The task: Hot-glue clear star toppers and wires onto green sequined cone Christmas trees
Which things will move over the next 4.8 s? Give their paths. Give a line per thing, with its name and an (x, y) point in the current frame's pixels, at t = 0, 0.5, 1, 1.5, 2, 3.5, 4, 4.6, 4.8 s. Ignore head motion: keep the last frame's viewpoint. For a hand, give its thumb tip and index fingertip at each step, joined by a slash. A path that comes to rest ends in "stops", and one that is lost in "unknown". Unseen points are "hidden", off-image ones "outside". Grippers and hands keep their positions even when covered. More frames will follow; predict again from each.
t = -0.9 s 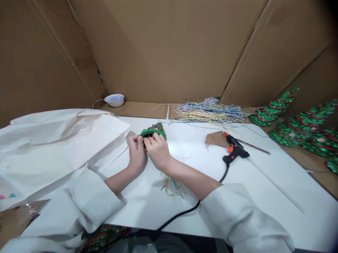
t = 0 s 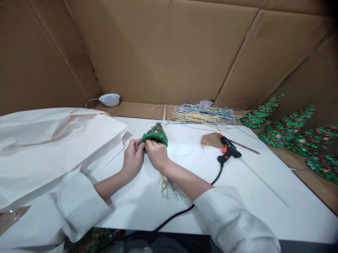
left hand: (144, 143)/(143, 142) (146, 143)/(145, 142) (151, 144)/(147, 142) (151, 144)/(147, 141) (152, 145)/(147, 142) (151, 144)/(147, 141) (153, 145)/(148, 143) (151, 143)/(145, 142) (150, 143)/(145, 142)
right hand: (146, 145)/(147, 146) (147, 145)/(147, 146) (151, 144)/(150, 143) (152, 144)/(151, 144) (154, 143)/(152, 143) (153, 142)/(151, 142) (153, 142)/(152, 142) (154, 148)/(151, 143) (170, 157)/(169, 146)

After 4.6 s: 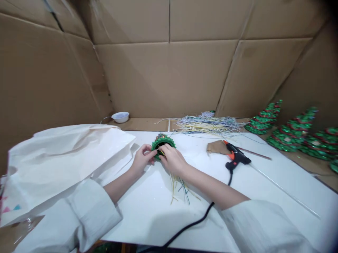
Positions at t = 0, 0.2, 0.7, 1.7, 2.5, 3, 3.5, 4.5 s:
black and orange hot glue gun: (238, 156) (238, 156) (236, 154) (236, 146) (199, 155) (170, 152) (168, 155) (167, 158)
left hand: (158, 151)/(152, 151) (157, 151)/(152, 151) (156, 151)/(151, 151) (157, 155)/(152, 154) (156, 156)/(151, 154) stops
right hand: (161, 156)/(158, 152) (177, 162)/(175, 152) (229, 159)/(228, 161) (229, 154)/(233, 154) (195, 161)/(192, 165) (167, 159)/(172, 166) (165, 162)/(168, 168) (166, 166)/(169, 170)

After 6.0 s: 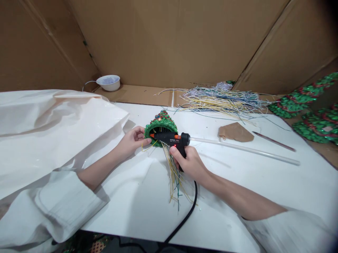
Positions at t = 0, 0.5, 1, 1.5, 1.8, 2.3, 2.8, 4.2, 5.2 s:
black and orange hot glue gun: (175, 141) (176, 140) (181, 137) (252, 129) (268, 128) (273, 135) (272, 144) hidden (265, 153)
right hand: (170, 148)/(175, 159) (171, 146)/(177, 158) (176, 145)/(181, 155) (242, 136)/(234, 136) (250, 136)/(251, 134) (257, 148)/(258, 142) (265, 160)/(259, 148) unknown

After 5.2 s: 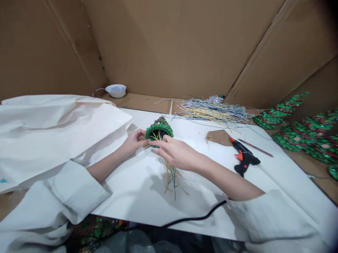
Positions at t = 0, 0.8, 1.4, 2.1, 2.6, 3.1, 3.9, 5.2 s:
right hand: (158, 150)/(152, 145) (161, 143)/(157, 140) (158, 141)/(154, 141) (156, 140)/(153, 141) (159, 141)/(153, 143) (157, 142)/(154, 143) stops

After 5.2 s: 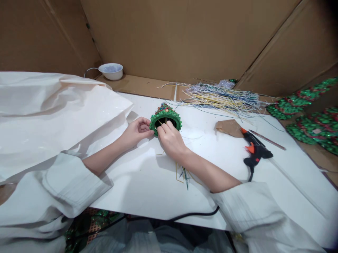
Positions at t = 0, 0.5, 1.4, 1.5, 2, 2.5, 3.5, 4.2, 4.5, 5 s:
right hand: (159, 130)/(158, 134) (160, 131)/(159, 134) (161, 130)/(155, 126) (161, 130)/(155, 127) (161, 128)/(155, 127) (161, 124)/(155, 127) (160, 121)/(154, 128) (158, 122)/(154, 130) (158, 122)/(154, 130) (160, 122)/(156, 127)

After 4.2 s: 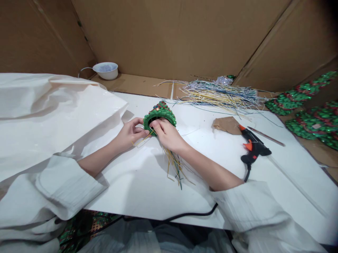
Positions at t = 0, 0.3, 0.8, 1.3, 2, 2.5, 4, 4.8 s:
left hand: (151, 133)/(148, 125) (150, 133)/(148, 125) (151, 132)/(145, 126) (150, 132)/(145, 125) (151, 131)/(146, 123) (151, 132)/(148, 124) (151, 132)/(145, 127) (150, 131)/(148, 110)
right hand: (152, 122)/(149, 129) (153, 121)/(149, 129) (155, 122)/(151, 127) (158, 128)/(150, 124) (157, 129)/(150, 122) (158, 129)/(150, 123) (169, 124)/(174, 127) (176, 106)/(170, 116)

